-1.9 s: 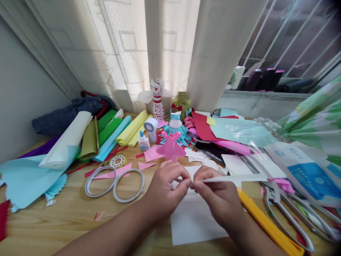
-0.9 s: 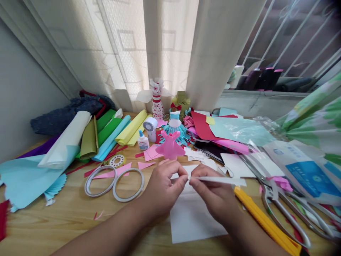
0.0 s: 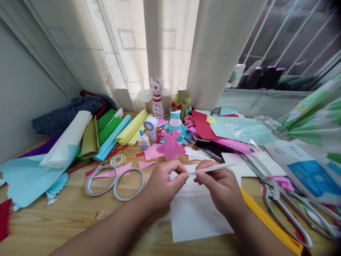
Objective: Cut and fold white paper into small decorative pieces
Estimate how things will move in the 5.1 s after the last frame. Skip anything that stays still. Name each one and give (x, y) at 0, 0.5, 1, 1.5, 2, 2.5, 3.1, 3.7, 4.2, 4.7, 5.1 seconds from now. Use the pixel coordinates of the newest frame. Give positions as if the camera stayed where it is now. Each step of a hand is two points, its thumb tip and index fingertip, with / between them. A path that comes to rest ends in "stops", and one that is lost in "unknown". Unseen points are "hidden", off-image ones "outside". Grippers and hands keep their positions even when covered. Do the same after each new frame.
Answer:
narrow white paper strip: (193, 174) (192, 176) (193, 175) (191, 179) (189, 180) (193, 178) (190, 178) (191, 177) (191, 174) (188, 181) (190, 176)
left hand: (187, 174)/(186, 180) (187, 177)/(187, 183) (190, 183)/(187, 186) (187, 176)/(187, 183) (189, 178)/(188, 185) (192, 181)/(190, 189) (190, 177)/(189, 185) (191, 179)/(191, 188) (188, 175)/(189, 181) (185, 178)/(186, 183) (190, 177)/(186, 182)
right hand: (196, 174)/(196, 180) (192, 178)/(196, 187) (195, 172)/(198, 178) (194, 176)/(196, 181) (192, 177)/(194, 183) (196, 172)/(199, 176) (191, 177)/(194, 182) (193, 176)/(200, 181) (195, 172)/(198, 176) (190, 179)/(192, 184) (196, 174)/(198, 176)

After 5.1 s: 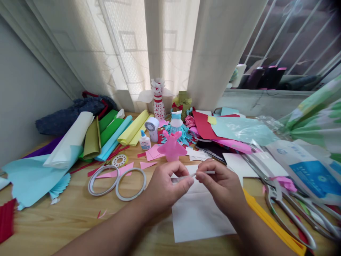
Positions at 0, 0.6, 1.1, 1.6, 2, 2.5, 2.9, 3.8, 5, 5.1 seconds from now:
narrow white paper strip: (192, 176) (193, 177) (194, 178) (191, 172) (192, 176) (194, 179) (193, 176) (193, 181) (182, 198) (177, 199)
left hand: (191, 177)/(188, 182) (192, 178)/(190, 187) (193, 180)/(191, 189) (190, 174)/(187, 181) (192, 177)/(189, 185) (195, 175)/(195, 190) (191, 173)/(187, 182) (197, 184)/(191, 188) (200, 187)/(192, 192) (200, 187)/(192, 194)
right hand: (197, 174)/(199, 176) (196, 177)/(199, 184) (197, 170)/(201, 175) (195, 172)/(198, 177) (194, 175)/(198, 182) (204, 177)/(199, 175) (197, 177)/(198, 174) (199, 178)/(196, 182) (199, 181)/(198, 190) (199, 181)/(198, 190)

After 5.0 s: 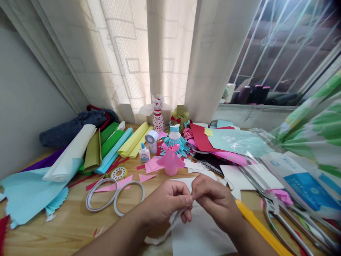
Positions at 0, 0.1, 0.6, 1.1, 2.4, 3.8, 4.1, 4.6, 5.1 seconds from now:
narrow white paper strip: (180, 211) (176, 213) (192, 197) (193, 195) (187, 188) (191, 189) (187, 191) (190, 187) (189, 186)
left hand: (197, 200)/(190, 206) (197, 200)/(190, 207) (195, 202)/(194, 207) (195, 193)/(192, 202) (184, 189)/(186, 195) (188, 191)/(187, 196) (185, 189)/(185, 195) (187, 191)/(185, 197) (187, 187)/(185, 196)
right hand: (196, 194)/(196, 203) (197, 194)/(196, 203) (198, 195)/(196, 203) (200, 194)/(197, 201) (192, 191)/(192, 196) (195, 185)/(198, 190) (193, 191)/(192, 196) (197, 184)/(197, 189) (194, 184)/(194, 190)

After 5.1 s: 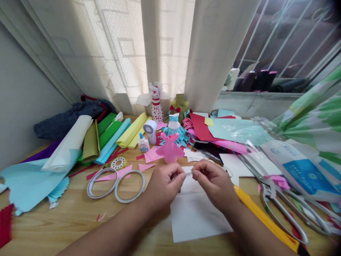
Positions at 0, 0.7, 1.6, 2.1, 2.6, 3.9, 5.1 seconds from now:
right hand: (193, 172)/(194, 177) (193, 171)/(196, 174) (190, 176)/(191, 179) (192, 177)/(193, 184) (193, 179)/(195, 187) (191, 177)/(193, 184) (191, 175)/(193, 182)

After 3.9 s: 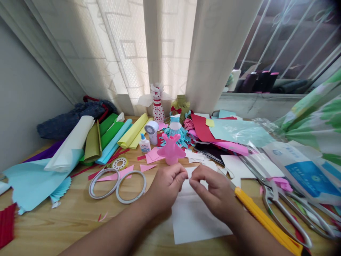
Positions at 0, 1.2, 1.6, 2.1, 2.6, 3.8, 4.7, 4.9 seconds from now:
left hand: (187, 173)/(185, 184) (189, 176)/(187, 187) (190, 177)/(188, 188) (188, 176)/(187, 186) (190, 179)/(187, 191) (189, 178)/(185, 186) (190, 180)/(188, 187) (189, 179)/(188, 185)
right hand: (193, 178)/(195, 185) (193, 176)/(194, 182) (196, 172)/(197, 176) (193, 175)/(194, 182) (194, 173)/(197, 179) (194, 173)/(196, 178) (190, 179)/(195, 185) (195, 173)/(198, 177)

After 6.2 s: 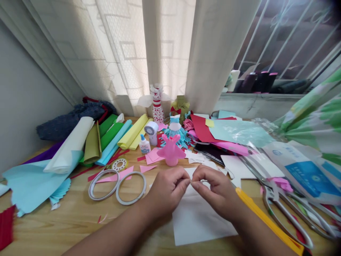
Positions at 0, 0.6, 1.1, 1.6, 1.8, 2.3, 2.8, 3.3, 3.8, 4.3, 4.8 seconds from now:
right hand: (193, 179)/(196, 187) (194, 177)/(195, 183) (194, 177)/(198, 184) (193, 179)/(195, 186) (194, 179)/(198, 187) (196, 176)/(197, 182) (194, 184)/(198, 192) (192, 179)/(189, 173) (192, 177)/(196, 184) (195, 176)/(194, 175) (192, 179)/(196, 185)

